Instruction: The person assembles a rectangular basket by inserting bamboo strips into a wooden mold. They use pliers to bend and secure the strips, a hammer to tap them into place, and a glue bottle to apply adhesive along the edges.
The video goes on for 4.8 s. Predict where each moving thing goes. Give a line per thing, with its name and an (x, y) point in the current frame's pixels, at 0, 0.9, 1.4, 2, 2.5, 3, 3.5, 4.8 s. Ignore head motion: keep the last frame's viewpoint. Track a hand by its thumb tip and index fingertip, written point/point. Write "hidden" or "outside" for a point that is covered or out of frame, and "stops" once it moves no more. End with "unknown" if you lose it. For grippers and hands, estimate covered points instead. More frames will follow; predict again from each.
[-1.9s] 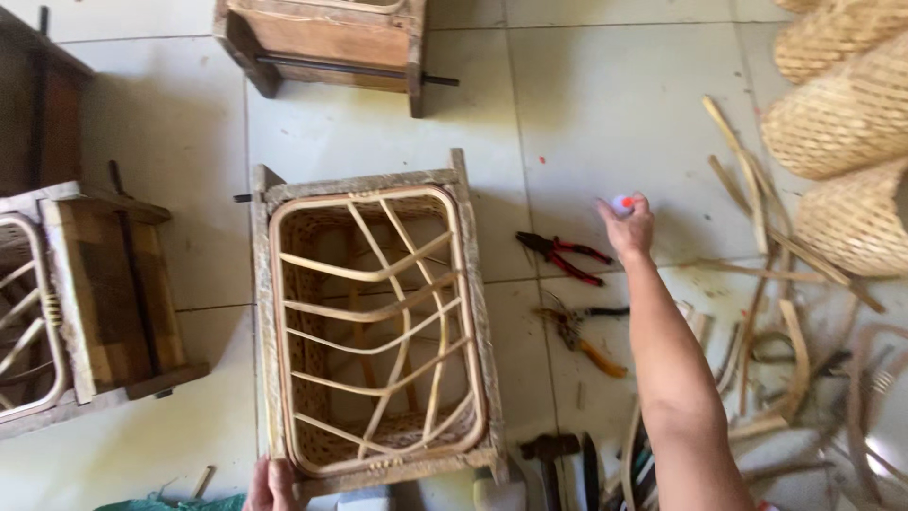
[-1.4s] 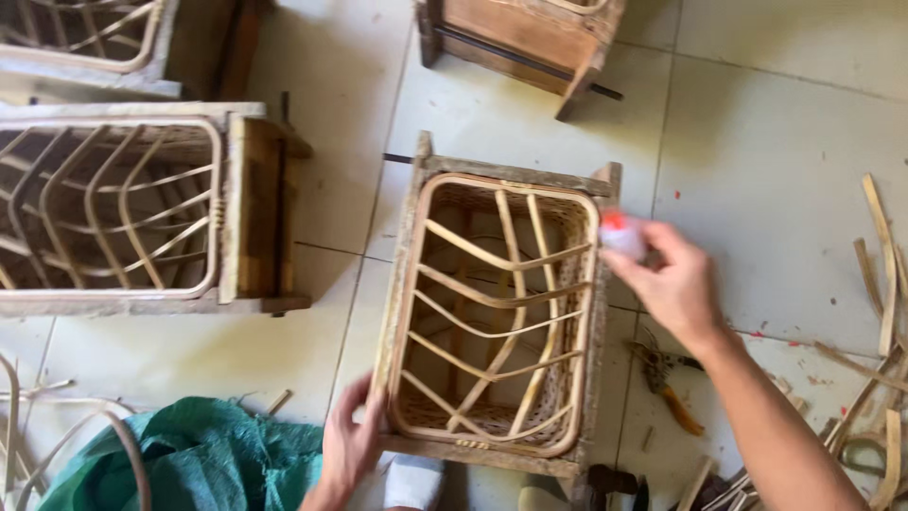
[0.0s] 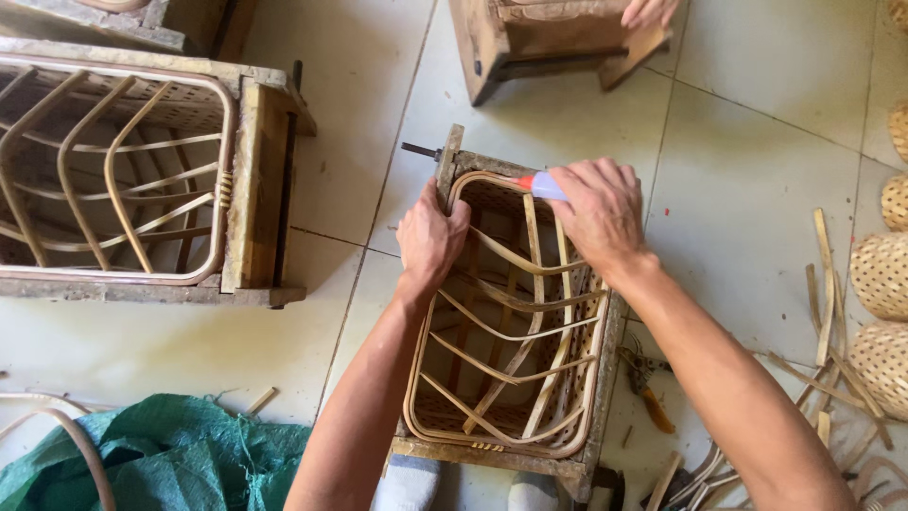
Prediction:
small white glue bottle with red nozzle: (545, 186) (562, 186) (621, 207) (664, 216) (673, 225) (682, 333) (669, 341) (647, 466)
left hand: (458, 201)/(437, 181) (460, 188)/(422, 159) (438, 181)/(421, 164) (443, 183)/(427, 164) (441, 182)/(426, 164) (450, 271)/(432, 242) (454, 490)/(438, 438) (454, 493)/(446, 453)
right hand: (548, 197)/(554, 174) (562, 198)/(567, 178) (606, 218)/(615, 192) (634, 223)/(645, 201) (645, 230)/(652, 211) (630, 318)/(629, 318) (625, 314)/(625, 322) (610, 411)/(606, 416)

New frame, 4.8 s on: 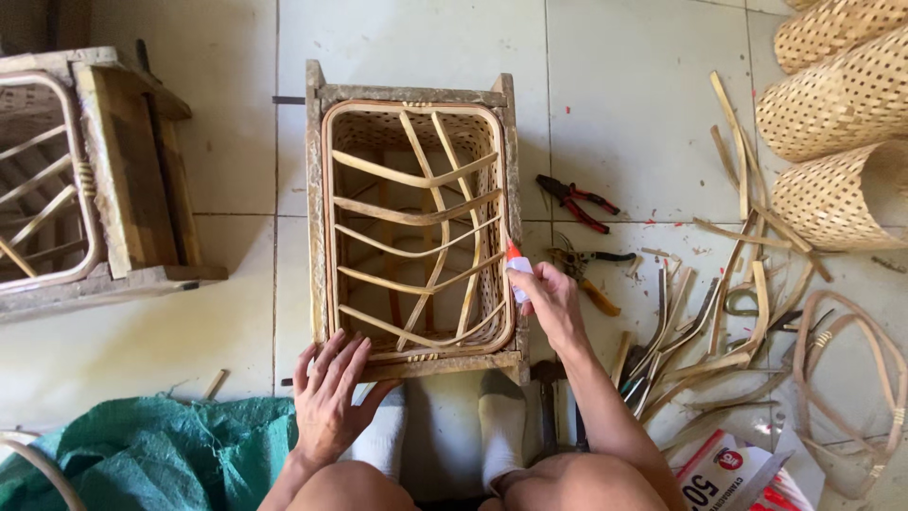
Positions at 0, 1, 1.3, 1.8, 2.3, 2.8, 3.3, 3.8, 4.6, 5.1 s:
small white glue bottle with red nozzle: (518, 274) (524, 346) (529, 375) (529, 394) (531, 367) (516, 369) (489, 376) (459, 377) (412, 375) (430, 376)
left hand: (390, 378)/(366, 339) (389, 386)/(368, 350) (387, 390)/(368, 353) (357, 383)/(302, 343) (344, 372)/(307, 340) (345, 375)/(310, 344) (345, 377)/(309, 342) (313, 372)/(307, 342) (303, 368)/(310, 342) (300, 375)/(302, 346)
right hand: (517, 272)/(520, 282) (518, 344)/(524, 354) (525, 378)/(528, 385) (522, 401)/(523, 395) (537, 383)/(537, 350) (527, 383)/(522, 354) (498, 389)/(494, 363) (470, 388)/(463, 362) (423, 383)/(419, 362) (439, 384)/(432, 361)

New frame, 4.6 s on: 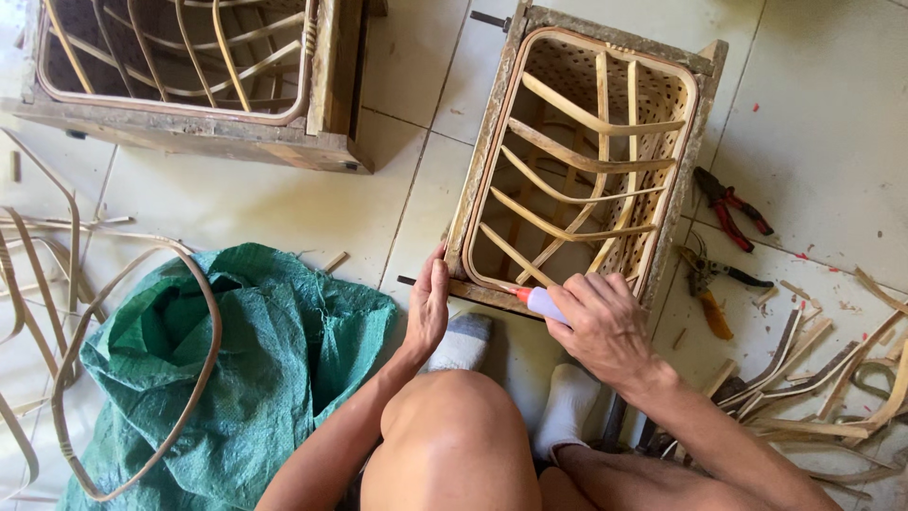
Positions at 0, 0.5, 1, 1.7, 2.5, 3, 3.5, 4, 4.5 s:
small white glue bottle with red nozzle: (542, 302) (560, 309) (509, 213) (493, 181) (530, 92) (548, 44) (544, 30) (600, 6) (595, 18)
left hand: (439, 264)/(447, 247) (439, 268)/(443, 246) (436, 261)/(447, 245) (438, 263)/(444, 245) (443, 255)/(447, 234) (446, 252)/(447, 231) stops
right hand: (549, 313)/(554, 293) (566, 319)/(568, 296) (523, 203)/(505, 190) (501, 161)/(495, 154) (545, 71)/(527, 72) (562, 24)/(546, 23) (564, 1)/(551, 3) (610, 13)/outside (607, 29)/(609, 0)

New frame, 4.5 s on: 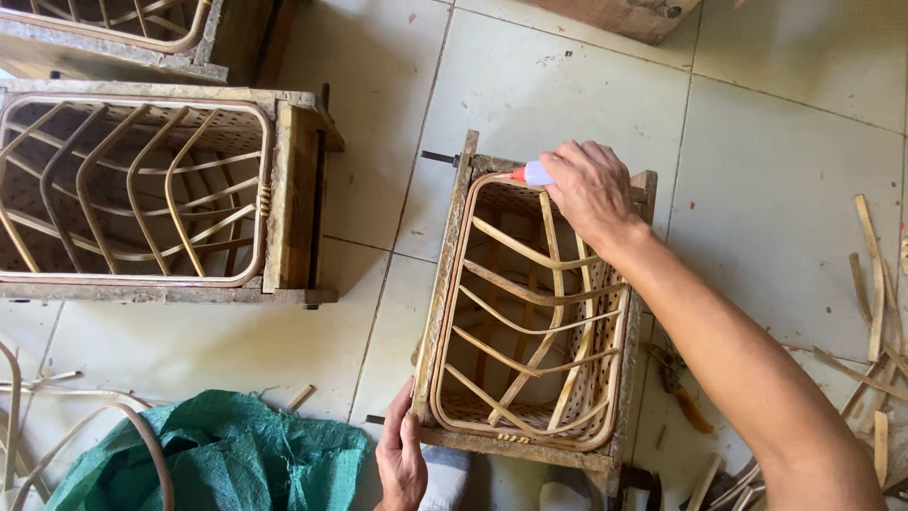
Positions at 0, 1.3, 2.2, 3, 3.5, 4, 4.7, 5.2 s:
small white glue bottle with red nozzle: (535, 175) (601, 190) (675, 233) (688, 224) (677, 280) (651, 283) (640, 327) (641, 392)
right hand: (548, 183)/(546, 160) (613, 202)/(615, 182) (664, 249)/(677, 239) (684, 237)/(700, 210) (673, 284)/(667, 286) (650, 282)/(650, 296) (641, 325)/(638, 336) (641, 392)/(638, 401)

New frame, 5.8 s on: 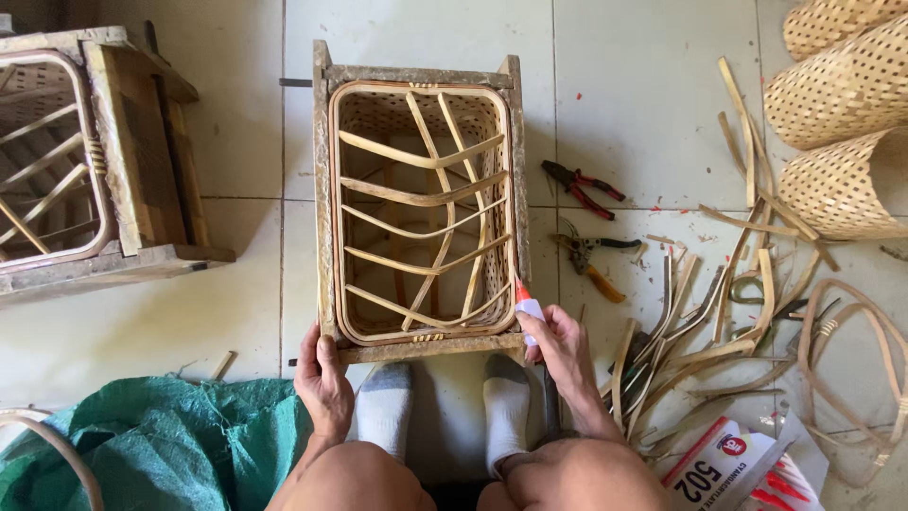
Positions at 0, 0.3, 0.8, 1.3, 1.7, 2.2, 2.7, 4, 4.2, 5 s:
small white glue bottle with red nozzle: (529, 315) (528, 336) (544, 332) (530, 328) (514, 332) (491, 341) (462, 345) (364, 279) (335, 275) (330, 228)
left hand: (325, 342)/(322, 322) (332, 340)/(321, 319) (380, 365)/(354, 331) (369, 365)/(312, 325) (365, 352)/(321, 314) (362, 356)/(320, 317) (362, 358)/(321, 319) (347, 351)/(313, 322) (341, 348)/(313, 323) (344, 342)/(311, 319)
right hand: (526, 317)/(529, 328) (522, 342)/(525, 350) (549, 348)/(551, 316) (539, 344)/(538, 315) (527, 341)/(519, 315) (501, 356)/(497, 327) (475, 357)/(469, 331) (378, 263)/(351, 255) (348, 265)/(326, 257) (333, 213)/(316, 204)

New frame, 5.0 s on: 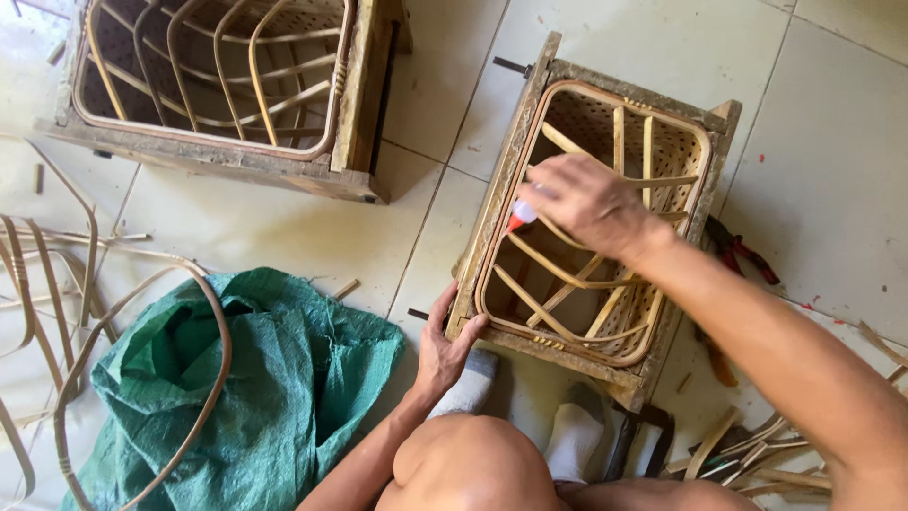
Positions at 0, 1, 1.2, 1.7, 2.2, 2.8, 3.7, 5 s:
small white glue bottle with red nozzle: (525, 212) (563, 138) (551, 139) (584, 71) (602, 44) (637, 85) (592, 63) (685, 99)
left hand: (483, 317)/(457, 281) (488, 314)/(463, 275) (487, 311)/(464, 272) (490, 309)/(464, 268) (492, 309)/(464, 262) (513, 291)/(472, 237) (519, 292)/(470, 229) (515, 288)/(472, 222)
right hand: (533, 198)/(523, 185) (579, 119)/(563, 114) (566, 116)/(553, 113) (603, 48)/(586, 47) (616, 28)/(609, 24) (643, 104)/(652, 70) (618, 51)/(603, 38) (696, 117)/(708, 83)

